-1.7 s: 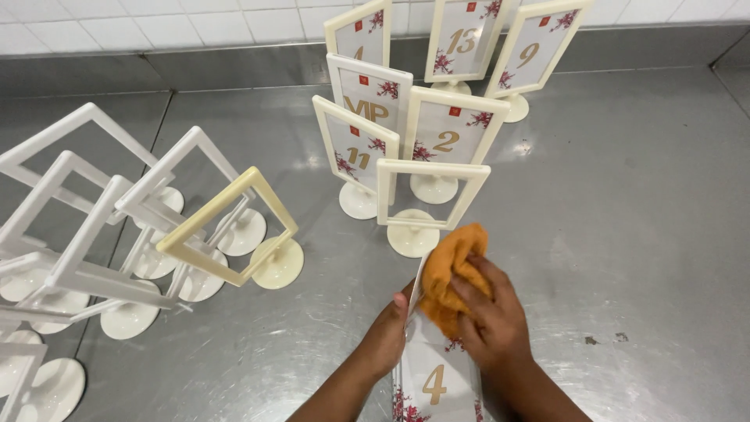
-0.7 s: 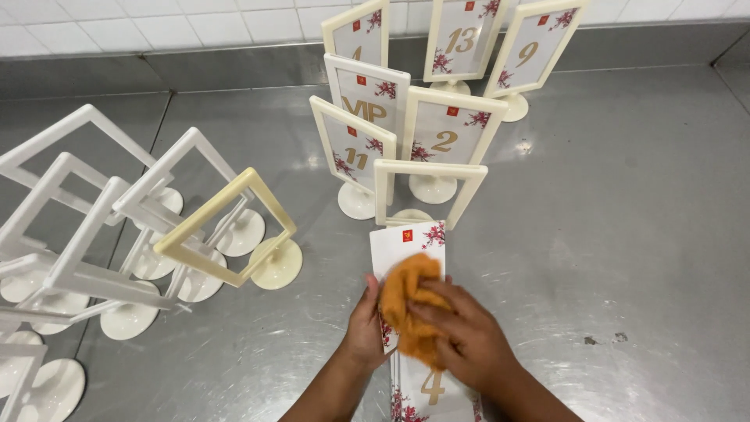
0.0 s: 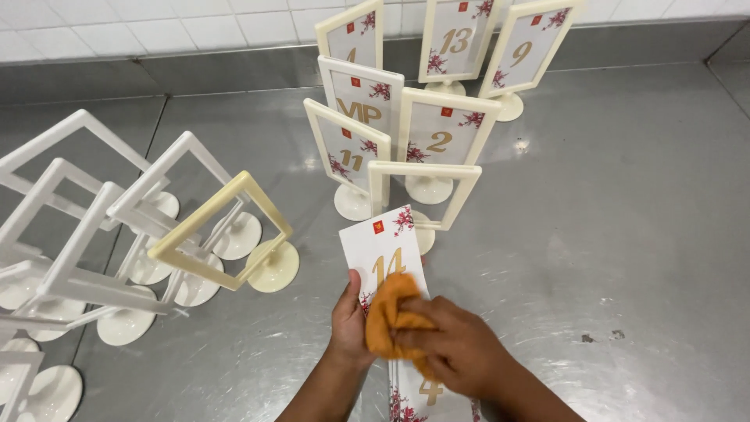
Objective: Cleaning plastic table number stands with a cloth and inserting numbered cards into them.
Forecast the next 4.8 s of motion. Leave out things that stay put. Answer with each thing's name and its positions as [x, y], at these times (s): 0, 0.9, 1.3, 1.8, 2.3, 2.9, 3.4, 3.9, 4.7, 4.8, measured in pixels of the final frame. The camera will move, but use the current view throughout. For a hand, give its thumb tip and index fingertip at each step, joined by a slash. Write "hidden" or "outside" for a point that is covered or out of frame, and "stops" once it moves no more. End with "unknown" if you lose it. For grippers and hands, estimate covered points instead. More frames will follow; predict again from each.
orange cloth: [396, 319] [443, 276] [456, 271] [461, 265] [439, 278] [402, 307] [489, 254] [509, 269] [503, 257] [496, 257]
number 14 card: [386, 267] [408, 286] [416, 284] [422, 293] [406, 282] [384, 270] [379, 258] [406, 261] [374, 277] [373, 278]
left hand: [353, 270]/[398, 255] [372, 284]/[423, 274] [417, 310]/[433, 273] [427, 321]/[442, 285] [393, 299]/[423, 269] [371, 277]/[403, 265] [376, 270]/[382, 253] [389, 274]/[360, 246] [341, 266]/[384, 240] [335, 267]/[381, 240]
right hand: [426, 342]/[395, 335] [468, 307]/[442, 276] [479, 295]/[460, 266] [480, 292]/[464, 263] [462, 304]/[441, 278] [427, 330]/[401, 321] [504, 277]/[490, 242] [451, 292]/[446, 264] [497, 275]/[502, 241] [502, 275]/[496, 242]

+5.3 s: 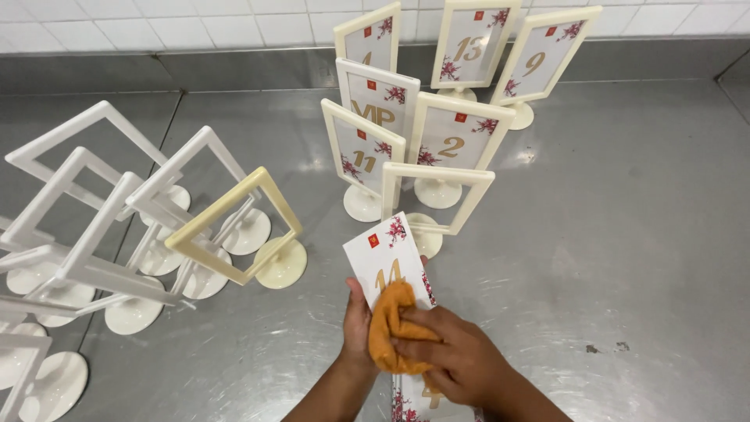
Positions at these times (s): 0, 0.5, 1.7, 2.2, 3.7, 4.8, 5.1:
orange cloth: [396, 328] [399, 340] [460, 276] [453, 280] [437, 290] stops
number 14 card: [388, 274] [385, 276] [424, 303] [418, 299] [404, 288] [417, 293] [406, 288]
left hand: [349, 279]/[402, 258] [344, 271]/[404, 252] [392, 287]/[436, 286] [380, 281]/[432, 276] [376, 280]/[426, 264] [393, 285]/[436, 280] [392, 281]/[430, 266]
right hand: [427, 352]/[395, 344] [431, 353]/[394, 341] [483, 299]/[464, 267] [475, 307]/[455, 270] [460, 313]/[439, 283] [459, 321]/[430, 296] [451, 312]/[434, 287]

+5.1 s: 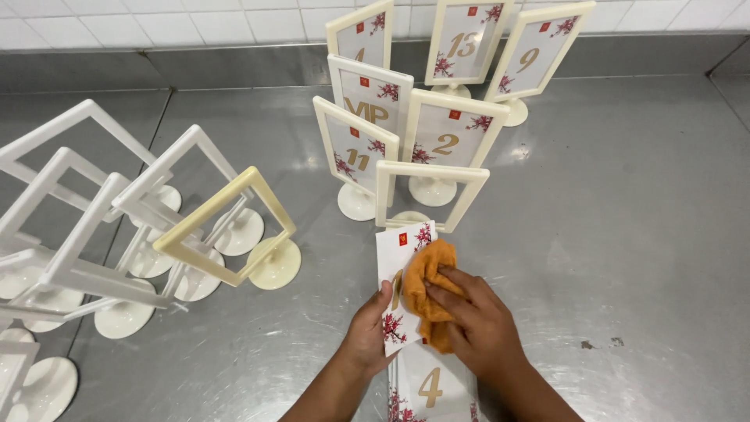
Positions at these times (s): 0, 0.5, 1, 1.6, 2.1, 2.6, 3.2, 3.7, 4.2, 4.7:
orange cloth: [431, 293] [497, 267] [525, 288] stops
number 14 card: [402, 288] [377, 263] [443, 301] [508, 286] [507, 272] [507, 272] [507, 272] [507, 272] [489, 283] [538, 223]
cream plastic frame stand: [424, 199] [424, 199] [424, 199] [424, 199] [424, 199] [429, 245] [438, 278] [423, 273] [399, 254] [384, 246]
left hand: [388, 281]/[426, 265] [372, 267]/[380, 251] [436, 303]/[445, 303] [386, 267]/[393, 255] [387, 254]/[363, 208] [371, 253]/[380, 242] [388, 275]/[393, 262] [377, 272]/[379, 268] [354, 264]/[357, 257] [338, 260]/[343, 251]
right hand: [447, 312]/[431, 287] [495, 282]/[496, 255] [470, 283]/[465, 266] [541, 263]/[566, 222] [446, 269]/[478, 214] [450, 289]/[457, 254] [463, 286]/[463, 280] [482, 281]/[484, 270] [526, 263]/[544, 227] [580, 250]/[594, 242]

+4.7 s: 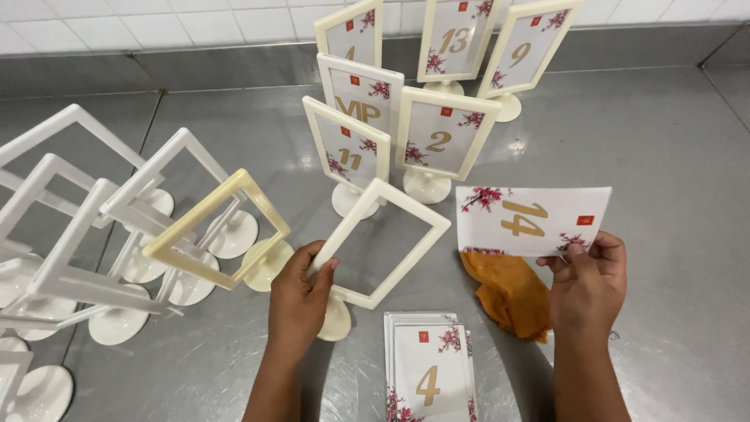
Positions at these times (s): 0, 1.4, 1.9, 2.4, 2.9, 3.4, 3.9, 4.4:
number 14 card: [531, 220] [463, 264] [443, 273] [466, 271] [431, 252] [434, 246] [411, 226] [410, 217]
cream plastic frame stand: [377, 247] [416, 277] [419, 277] [454, 271] [431, 252] [434, 247] [411, 228] [410, 219]
left hand: [332, 262]/[336, 253] [363, 282]/[369, 267] [370, 285]/[377, 276] [409, 277]/[409, 267] [394, 264]/[399, 249] [395, 262]/[382, 240] [380, 253]/[371, 231] [381, 254]/[362, 229]
right hand: [574, 247]/[588, 238] [521, 261]/[522, 254] [511, 274]/[521, 260] [474, 273]/[473, 266] [452, 268]/[453, 249] [460, 265]/[474, 238] [445, 267]/[451, 230] [442, 268]/[450, 228]

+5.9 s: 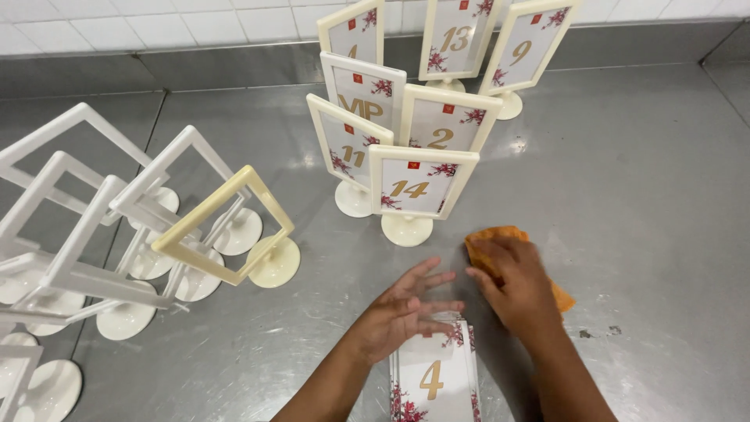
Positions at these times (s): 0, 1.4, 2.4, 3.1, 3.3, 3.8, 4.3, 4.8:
orange cloth: [506, 260] [452, 279] [413, 296] [415, 295] [391, 325] [388, 332] [394, 332] [396, 328]
clear plastic sheet: hidden [421, 294] [397, 292] [393, 291] [388, 287] [379, 286] [374, 287] [384, 290]
left hand: [420, 303]/[439, 261] [393, 286]/[443, 253] [362, 261]/[414, 241] [370, 261]/[407, 237] [356, 260]/[393, 233] [343, 259]/[382, 227] [334, 258]/[372, 225] [358, 265]/[395, 238]
right hand: [472, 272]/[477, 242] [470, 283]/[453, 258] [447, 305]/[419, 288] [450, 307]/[416, 292] [425, 328]/[392, 325] stops

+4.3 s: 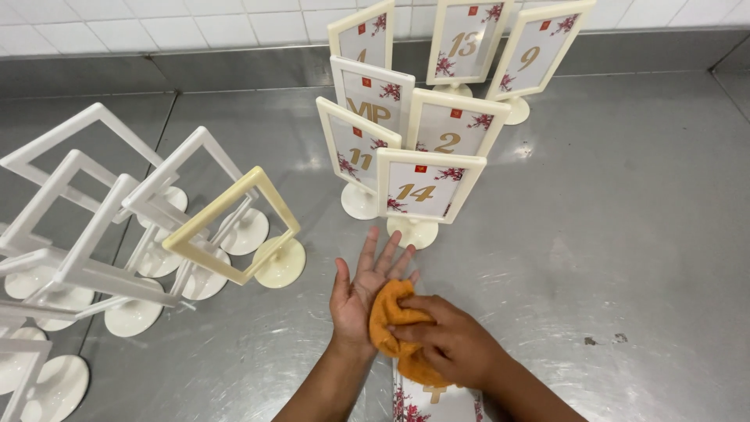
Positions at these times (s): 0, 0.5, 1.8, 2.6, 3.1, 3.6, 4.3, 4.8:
orange cloth: [398, 329] [399, 327] [463, 278] [430, 293] [410, 309] [411, 309] [422, 297] [427, 297]
clear plastic sheet: [377, 287] [388, 291] [425, 289] [400, 292] [385, 290] [375, 290] [377, 289] [397, 294]
left hand: [338, 258]/[376, 226] [362, 265]/[399, 240] [397, 291]/[456, 262] [359, 269]/[414, 241] [355, 267]/[394, 234] [335, 264]/[376, 228] [337, 265]/[375, 228] [372, 270]/[414, 242]
right hand: [426, 335]/[393, 331] [428, 333]/[394, 331] [479, 289]/[464, 266] [456, 311]/[424, 285] [433, 323]/[403, 305] [431, 320]/[407, 308] [441, 311]/[418, 300] [454, 313]/[422, 294]

